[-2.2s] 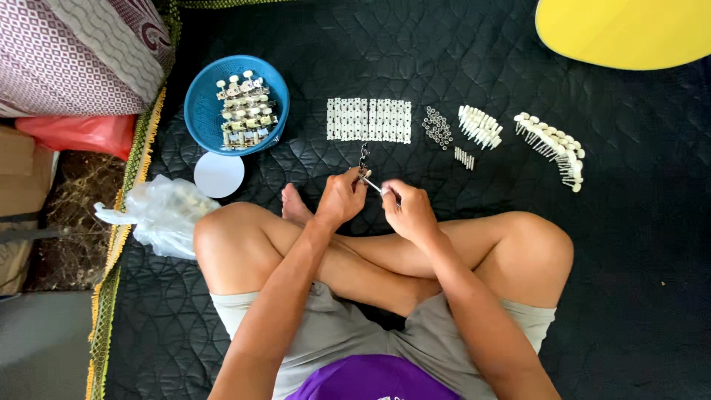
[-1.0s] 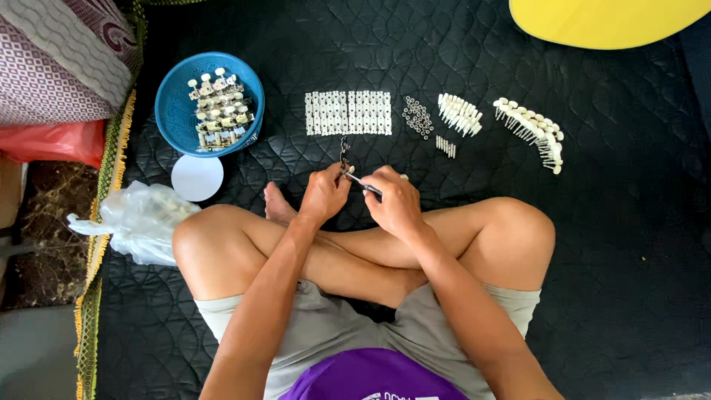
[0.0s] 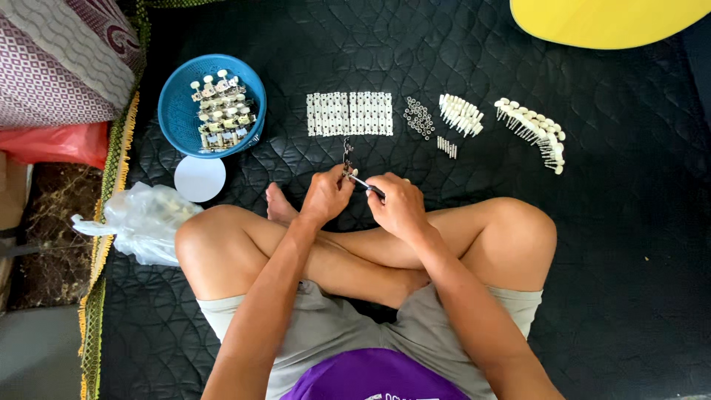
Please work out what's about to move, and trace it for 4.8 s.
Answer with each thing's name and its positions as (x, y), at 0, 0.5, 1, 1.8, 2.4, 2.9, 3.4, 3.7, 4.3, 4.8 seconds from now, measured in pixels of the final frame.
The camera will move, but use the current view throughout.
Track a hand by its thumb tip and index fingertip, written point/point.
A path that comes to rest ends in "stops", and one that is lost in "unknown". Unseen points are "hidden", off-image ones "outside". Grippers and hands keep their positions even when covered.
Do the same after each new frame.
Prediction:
black-handled screwdriver: (368, 186) (367, 187) (368, 188) (367, 188) (365, 187) (370, 197) (376, 206) stops
left hand: (348, 181)/(352, 176) (345, 179)/(350, 171) (345, 180)/(349, 173) (351, 173)/(355, 171) (347, 166)/(355, 168) (338, 160)/(349, 162) (351, 167)/(361, 172) (352, 170)/(360, 177) (354, 175)/(362, 180) (345, 165)/(355, 169)
right hand: (370, 193)/(367, 184) (370, 193)/(365, 186) (370, 195)/(364, 185) (369, 195)/(364, 185) (366, 197)/(363, 184) (374, 207)/(371, 199) (360, 173)/(354, 165) (359, 178)/(353, 172) (357, 182)/(356, 178) (419, 119)/(415, 118)

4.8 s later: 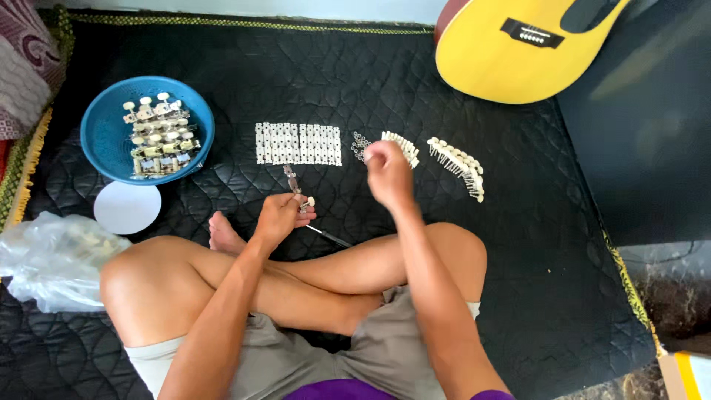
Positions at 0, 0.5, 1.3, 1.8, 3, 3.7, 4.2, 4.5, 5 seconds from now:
metal tuner mounting plate: (294, 186) (297, 186) (298, 187) (302, 180) (309, 190) (300, 188) stops
tuning key with cream knob: (310, 202) (310, 200) (311, 201) (320, 197) (325, 210) (318, 203) stops
left hand: (299, 196)/(308, 200) (299, 194)/(309, 197) (300, 195)/(310, 199) (305, 190)/(318, 195) (316, 200)/(326, 208) (306, 196)/(317, 201) stops
right hand: (371, 155)/(367, 155) (362, 163)/(360, 164) (361, 157)/(355, 157) (335, 168)/(324, 167) (320, 202)/(318, 197) (326, 198)/(321, 184) (326, 197)/(325, 187) (328, 195)/(327, 190) (354, 176)/(350, 171)

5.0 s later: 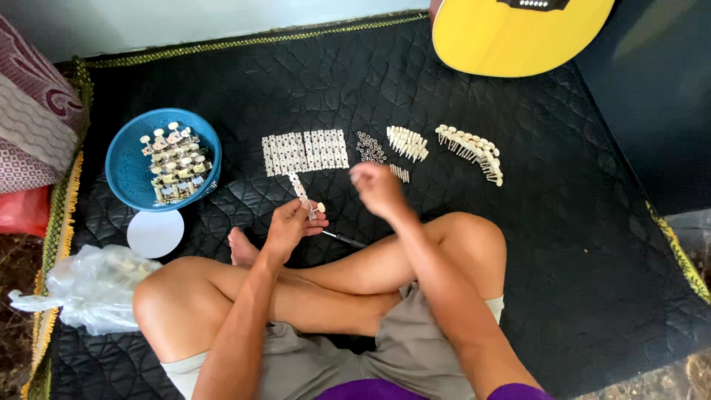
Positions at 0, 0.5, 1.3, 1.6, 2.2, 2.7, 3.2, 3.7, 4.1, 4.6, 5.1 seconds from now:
tuning key with cream knob: (320, 208) (324, 209) (328, 204) (326, 204) (322, 205) (323, 205) (323, 205) (327, 206) (327, 206) (327, 208) (515, 112)
right hand: (355, 176)/(351, 172) (421, 172)/(419, 171) (418, 169)/(414, 165) (417, 172)/(411, 170) (402, 184)/(401, 163) (401, 185)/(403, 163) (395, 183)/(394, 160) (337, 200)/(332, 199) (326, 208)/(327, 212) (328, 212)/(321, 202) (508, 116)/(513, 108)

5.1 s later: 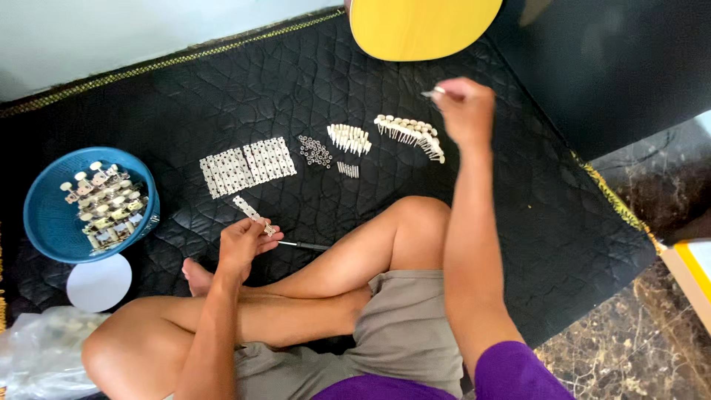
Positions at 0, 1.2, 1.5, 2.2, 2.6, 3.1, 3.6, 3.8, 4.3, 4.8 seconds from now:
metal tuner mounting plate: (253, 216) (257, 213) (241, 214) (199, 194) (199, 181) (207, 172) stops
tuning key with cream knob: (438, 91) (375, 120) hidden hidden hidden hidden hidden hidden hidden hidden
left hand: (263, 219)/(270, 223) (264, 218)/(270, 220) (249, 221)/(256, 220) (193, 225)/(193, 229) (193, 219)/(194, 221) (199, 219)/(202, 221) (205, 217)/(207, 217) (208, 214)/(224, 211) (196, 223)/(214, 220) (164, 289)/(181, 281)
right hand: (432, 96)/(435, 88) (382, 120)/(378, 120) (260, 238)/(254, 231) (198, 213)/(201, 207) (196, 201)/(203, 199) (196, 201)/(200, 192) (123, 182)/(110, 176) (111, 197)/(100, 194) (119, 200)/(113, 196) (107, 187)/(109, 190)

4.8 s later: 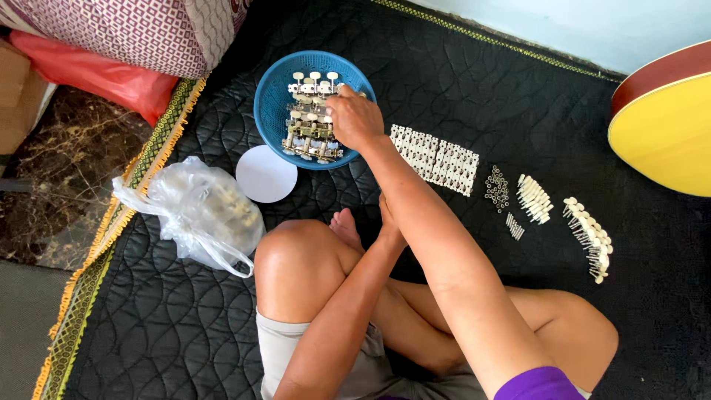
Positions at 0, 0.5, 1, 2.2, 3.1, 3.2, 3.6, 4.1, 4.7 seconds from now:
black-handled screwdriver: (416, 256) (416, 256) (416, 256) (416, 256) (416, 256) (416, 256) (409, 253) (433, 225) (424, 226)
assembled three-knob guitar tuner: (314, 89) (314, 93) (321, 88) (449, 235) (444, 241) (442, 237) (435, 213) (429, 206) (432, 221)
left hand: (305, 223)/(317, 222) (365, 191)/(374, 191) (382, 182)/(391, 180) (461, 229)/(462, 208) (455, 238)/(465, 221) (453, 232)/(463, 217) (436, 221)/(433, 185) (429, 216)/(431, 191) (441, 206)/(436, 198)
right hand: (330, 109)/(327, 110) (334, 104)/(325, 84) (341, 92)/(334, 79) (473, 233)/(470, 225) (460, 235)/(458, 226) (461, 233)/(464, 219) (434, 279)/(433, 256) (464, 249)/(458, 240) (458, 243)/(452, 243)

